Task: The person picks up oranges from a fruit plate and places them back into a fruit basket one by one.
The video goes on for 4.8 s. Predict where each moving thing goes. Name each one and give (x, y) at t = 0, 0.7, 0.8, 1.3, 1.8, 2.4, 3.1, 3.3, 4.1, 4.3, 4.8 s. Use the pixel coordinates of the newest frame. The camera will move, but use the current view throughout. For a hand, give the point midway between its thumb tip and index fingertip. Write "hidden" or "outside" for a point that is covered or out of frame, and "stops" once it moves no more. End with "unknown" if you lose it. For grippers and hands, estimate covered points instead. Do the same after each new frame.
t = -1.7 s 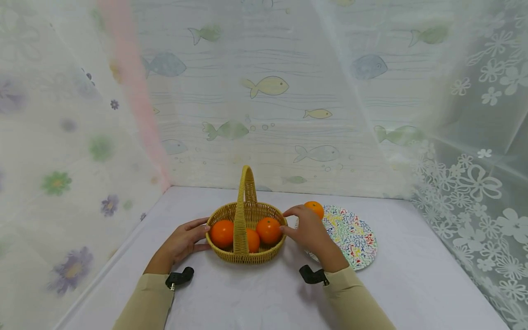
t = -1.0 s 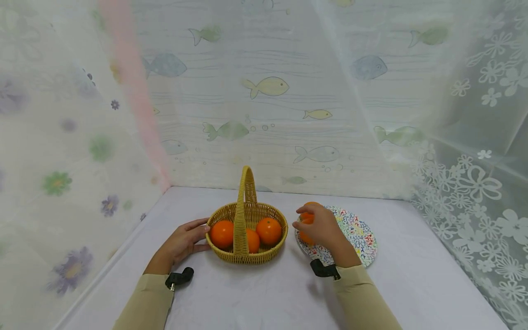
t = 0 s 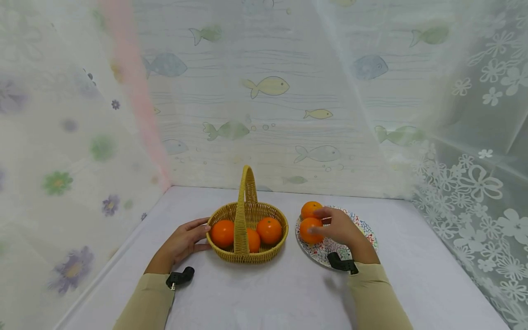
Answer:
orange: (311, 230) (311, 229) (312, 230) (312, 233) (312, 227) (309, 220) (300, 223) (299, 223) (284, 223) (283, 223) (278, 224)
right hand: (307, 222) (309, 227) (310, 228) (310, 230) (311, 226) (308, 221) (299, 224) (297, 223) (281, 224) (280, 223) (275, 224)

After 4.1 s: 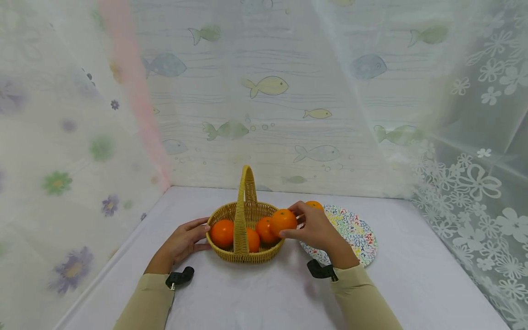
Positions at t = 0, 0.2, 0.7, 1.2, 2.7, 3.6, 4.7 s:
orange: (284, 223) (282, 223) (277, 223) (275, 223) (271, 230) stops
right hand: (281, 223) (279, 223) (275, 223) (273, 222) (270, 228) (271, 230) (291, 216)

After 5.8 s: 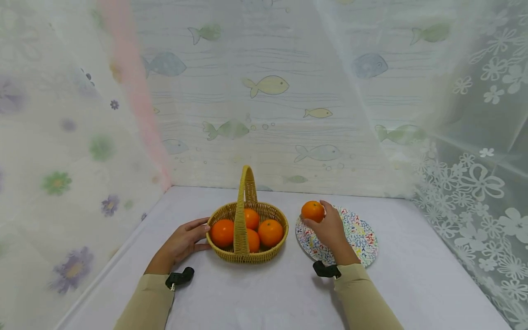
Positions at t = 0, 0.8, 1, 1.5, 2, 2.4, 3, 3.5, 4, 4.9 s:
orange: (313, 213) (312, 215) (312, 215) (312, 217) (311, 217) (310, 217) (308, 214) (301, 213) (293, 216) (286, 222)
right hand: (311, 210) (313, 214) (314, 214) (310, 214) (309, 215) (309, 214) (306, 210) (298, 209) (289, 213) (283, 219)

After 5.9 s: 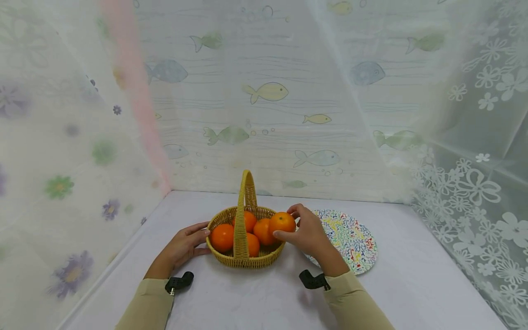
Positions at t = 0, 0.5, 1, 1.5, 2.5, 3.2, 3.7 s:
orange: (282, 225) (279, 227) (275, 231) (271, 234) stops
right hand: (279, 223) (275, 224) (270, 229) (268, 232) stops

